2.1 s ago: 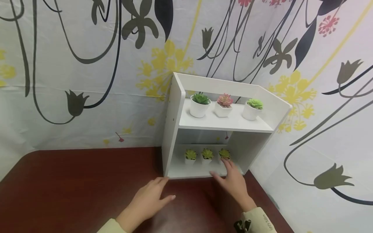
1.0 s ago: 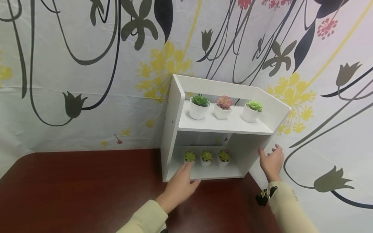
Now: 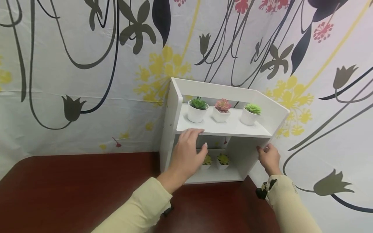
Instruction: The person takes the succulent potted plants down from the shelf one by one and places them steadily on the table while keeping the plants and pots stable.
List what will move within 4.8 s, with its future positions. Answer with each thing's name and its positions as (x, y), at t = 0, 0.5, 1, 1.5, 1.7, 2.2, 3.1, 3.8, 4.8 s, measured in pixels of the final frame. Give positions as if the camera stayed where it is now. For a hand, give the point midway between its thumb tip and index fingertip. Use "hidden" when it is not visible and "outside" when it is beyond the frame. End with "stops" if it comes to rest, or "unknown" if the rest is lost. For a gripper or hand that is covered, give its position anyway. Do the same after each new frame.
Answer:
dark green succulent in round white pot: (198, 111) (198, 111) (198, 111) (199, 108) (198, 108) (206, 113) (188, 147) (150, 158) (149, 175)
left hand: (209, 137) (203, 116) (200, 108) (197, 105) (198, 106) (209, 113) (193, 148) (154, 158) (152, 177)

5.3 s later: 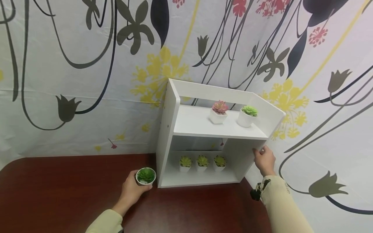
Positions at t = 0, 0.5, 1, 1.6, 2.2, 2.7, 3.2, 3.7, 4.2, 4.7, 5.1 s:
left hand: (148, 179) (148, 177) (146, 176) (157, 173) (206, 147) (216, 124) (216, 117) (219, 116) (219, 114) (221, 114) (221, 118)

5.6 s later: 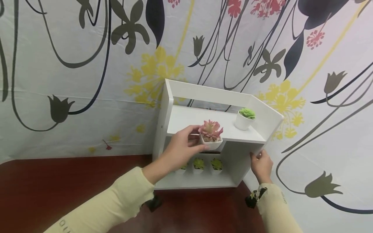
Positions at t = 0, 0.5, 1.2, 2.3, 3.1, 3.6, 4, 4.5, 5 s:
pink succulent in angular white pot: (211, 135) (186, 152) (152, 163) (114, 177) (112, 182) stops
left hand: (210, 137) (186, 154) (153, 166) (113, 179) (110, 183) (111, 183) unknown

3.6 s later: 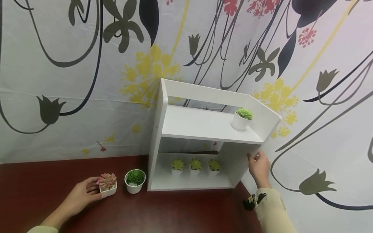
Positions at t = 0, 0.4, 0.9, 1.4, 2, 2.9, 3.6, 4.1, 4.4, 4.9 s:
light green succulent in round white pot: (242, 119) (242, 119) (242, 119) (242, 119) (242, 119) (245, 118) (247, 120) (250, 127) (242, 132) (222, 152)

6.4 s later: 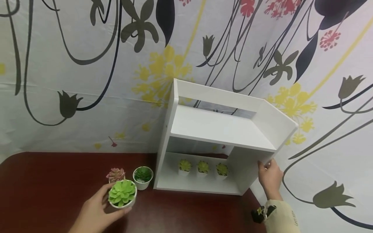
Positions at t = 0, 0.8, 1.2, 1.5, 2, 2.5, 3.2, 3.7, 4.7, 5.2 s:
light green succulent in round white pot: (123, 195) (84, 186) stops
left hand: (128, 195) (86, 186) (84, 189) (84, 189) (82, 184) (105, 186) (171, 192) (180, 178) (187, 167) (188, 167)

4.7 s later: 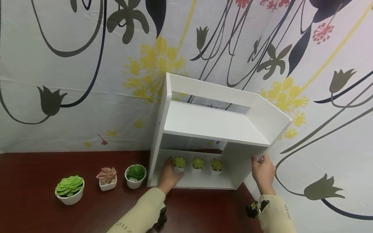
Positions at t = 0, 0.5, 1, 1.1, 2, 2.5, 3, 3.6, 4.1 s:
small yellow-green succulent in square white pot: (179, 164) (179, 164) (178, 165) (179, 165) (150, 186) (111, 197) (91, 205) (87, 208) (91, 206)
left hand: (181, 164) (182, 164) (182, 165) (183, 165) (157, 185) (118, 196) (98, 203) (94, 207) (97, 204)

